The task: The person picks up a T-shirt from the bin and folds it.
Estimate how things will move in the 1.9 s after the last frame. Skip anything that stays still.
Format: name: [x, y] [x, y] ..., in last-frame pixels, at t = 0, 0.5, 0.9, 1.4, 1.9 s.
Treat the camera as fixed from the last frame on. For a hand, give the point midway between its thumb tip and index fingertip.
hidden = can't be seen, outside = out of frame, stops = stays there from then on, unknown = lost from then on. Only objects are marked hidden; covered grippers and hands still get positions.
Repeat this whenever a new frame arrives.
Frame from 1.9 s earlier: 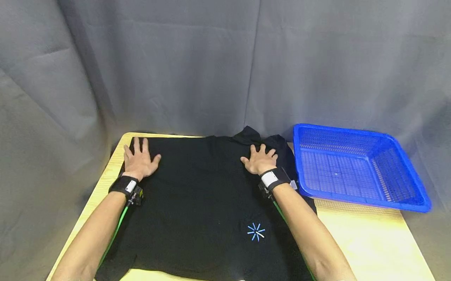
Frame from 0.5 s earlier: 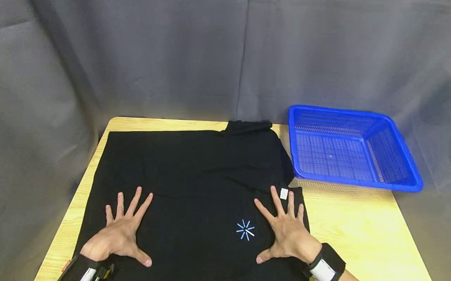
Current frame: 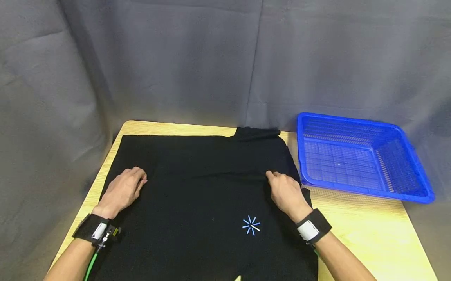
left hand: [151, 178] [162, 172] [171, 177] [121, 244] [106, 234]
right hand: [271, 181] [253, 175] [249, 190] [270, 262] [281, 269]

